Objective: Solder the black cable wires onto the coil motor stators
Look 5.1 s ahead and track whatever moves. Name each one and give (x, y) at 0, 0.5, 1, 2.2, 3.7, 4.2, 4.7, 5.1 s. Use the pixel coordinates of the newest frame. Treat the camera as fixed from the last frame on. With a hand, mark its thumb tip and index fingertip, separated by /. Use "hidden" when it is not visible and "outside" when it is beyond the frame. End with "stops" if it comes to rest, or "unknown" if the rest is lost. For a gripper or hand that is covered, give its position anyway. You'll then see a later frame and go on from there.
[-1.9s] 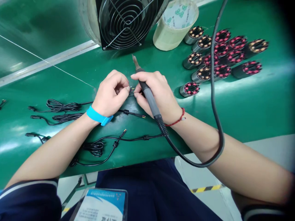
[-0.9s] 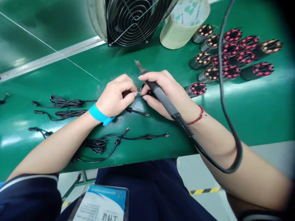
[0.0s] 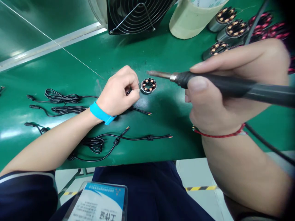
soldering iron: (240, 88) (224, 97) (228, 96) (158, 85) (174, 81) (183, 83) (216, 70) (203, 85)
copper-coil stator: (148, 86) (148, 86) (148, 86) (148, 86) (118, 61) (114, 53) stops
red-coil stator: (212, 84) (212, 84) (212, 84) (212, 84) (212, 84) (212, 84) (212, 84) (190, 79)
bundled black cable: (61, 97) (69, 99) (72, 100) (38, 102) (1, 98) (15, 99) stops
thin silver solder wire: (74, 57) (79, 60) (82, 62) (58, 63) (18, 60) (9, 56) (35, 41) (37, 47)
left hand: (135, 89)/(133, 95) (135, 90)/(133, 95) (138, 87)/(133, 94) (131, 91)/(130, 93) (108, 60)/(110, 57) (86, 67)/(86, 75) (142, 104)/(130, 111) (131, 96)/(125, 103)
right hand: (186, 83)/(185, 67) (179, 91)/(171, 90) (184, 88)/(177, 81) (145, 92)/(141, 67) (155, 81)/(157, 60) (163, 77)/(161, 58) (198, 67)/(190, 54) (185, 86)/(180, 73)

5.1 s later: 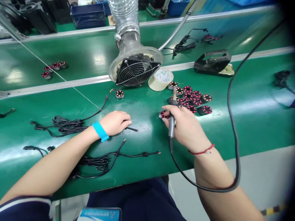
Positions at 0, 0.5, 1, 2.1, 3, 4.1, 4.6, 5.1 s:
soldering iron: (172, 118) (149, 114) (152, 116) (146, 121) (151, 118) (148, 120) (151, 119) (152, 117)
red-coil stator: (165, 115) (139, 117) (135, 118) (137, 119) (140, 115) (137, 119) (139, 117) (139, 116)
thin silver solder wire: (74, 88) (68, 92) (71, 93) (87, 90) (83, 97) (80, 101) (80, 99) (82, 97)
left hand: (130, 122)/(126, 127) (128, 115)/(127, 118) (128, 121)/(130, 117) (132, 117)/(133, 117) (134, 115)/(130, 120) (131, 111)/(128, 117) (139, 113)/(132, 119) (136, 115)/(133, 118)
right hand: (163, 118)/(159, 110) (135, 119)/(142, 105) (139, 122)/(144, 106) (137, 125)/(136, 111) (139, 122)/(140, 107) (138, 125)/(136, 111) (138, 124)/(141, 109) (138, 123)/(143, 107)

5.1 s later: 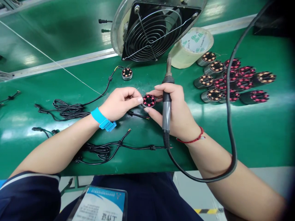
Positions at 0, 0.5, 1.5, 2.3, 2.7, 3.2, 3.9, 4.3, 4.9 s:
soldering iron: (167, 103) (167, 100) (176, 102) (176, 100) (175, 105) (199, 106) (198, 108) (181, 106) (161, 103)
thin silver solder wire: (74, 76) (83, 63) (80, 75) (76, 76) (80, 79) (84, 81) (85, 83) (84, 83) (76, 77)
left hand: (145, 100)/(140, 104) (136, 116)/(137, 114) (145, 99)/(140, 112) (136, 105)/(136, 106) (133, 103)/(134, 104) stops
right hand: (146, 110)/(155, 90) (159, 108)/(154, 90) (150, 104)/(162, 84) (154, 104)/(162, 84) (160, 99)/(159, 81) (163, 110)/(160, 95) (173, 103)/(170, 96) (159, 102)/(161, 82) (145, 102)/(141, 88)

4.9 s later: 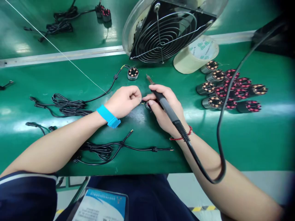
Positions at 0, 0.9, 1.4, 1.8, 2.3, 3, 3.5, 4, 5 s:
soldering iron: (166, 106) (171, 107) (169, 106) (170, 106) (223, 117) (217, 118) (212, 112) (178, 111) (203, 108)
bundled black cable: (72, 111) (72, 112) (73, 113) (76, 113) (80, 112) (81, 112) (81, 112) (78, 112) (77, 113)
thin silver solder wire: (81, 71) (91, 58) (89, 68) (93, 70) (96, 75) (98, 77) (98, 77) (94, 75) (93, 72)
right hand: (149, 103)/(148, 89) (150, 106)/(155, 88) (148, 107)/(152, 88) (152, 101)/(154, 86) (187, 108)/(181, 104) (181, 109)/(176, 107) (179, 105)/(179, 94) (157, 102)/(157, 93) (173, 100)/(175, 85)

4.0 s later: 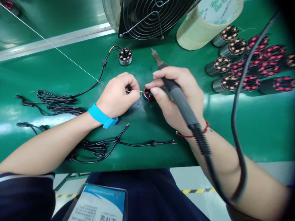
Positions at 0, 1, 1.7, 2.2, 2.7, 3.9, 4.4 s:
soldering iron: (179, 98) (214, 91) (240, 97) (210, 93) (164, 92) (177, 93) (173, 93)
thin silver solder wire: (74, 63) (70, 58) (84, 64) (82, 64) (76, 61) (69, 43) (74, 47)
left hand: (132, 93)/(135, 95) (135, 91)/(138, 94) (135, 90)/(137, 93) (136, 90)/(138, 93) (136, 90)/(138, 93) (140, 91)/(141, 95) (139, 90)/(141, 95)
right hand: (153, 90)/(152, 77) (172, 85)/(175, 63) (194, 93)/(186, 83) (170, 87)/(183, 51) (146, 92)/(147, 72) (147, 93)/(156, 67) (147, 96)/(150, 71)

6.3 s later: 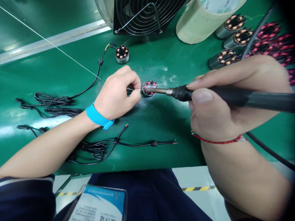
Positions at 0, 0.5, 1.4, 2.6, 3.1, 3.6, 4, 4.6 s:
soldering iron: hidden hidden (165, 89) (154, 92) (189, 75) (203, 72) (186, 68) (197, 68)
red-coil stator: (149, 88) (149, 88) (148, 88) (148, 93) (121, 59) (71, 13) outside outside
bundled black cable: (52, 100) (52, 100) (52, 100) (52, 100) (48, 104) (66, 98) (71, 83) (78, 62)
bundled black cable: (60, 111) (60, 111) (57, 112) (53, 114) (48, 115) (65, 111) (67, 95) (70, 70)
thin silver solder wire: (75, 61) (75, 61) (68, 62) (51, 57) (8, 49) outside outside hidden
left hand: (133, 91)/(135, 94) (133, 90)/(136, 94) (130, 89)/(136, 87) (137, 95)/(132, 102) (125, 68)/(117, 52) (93, 34)/(85, 35) outside (76, 74)/(65, 68)

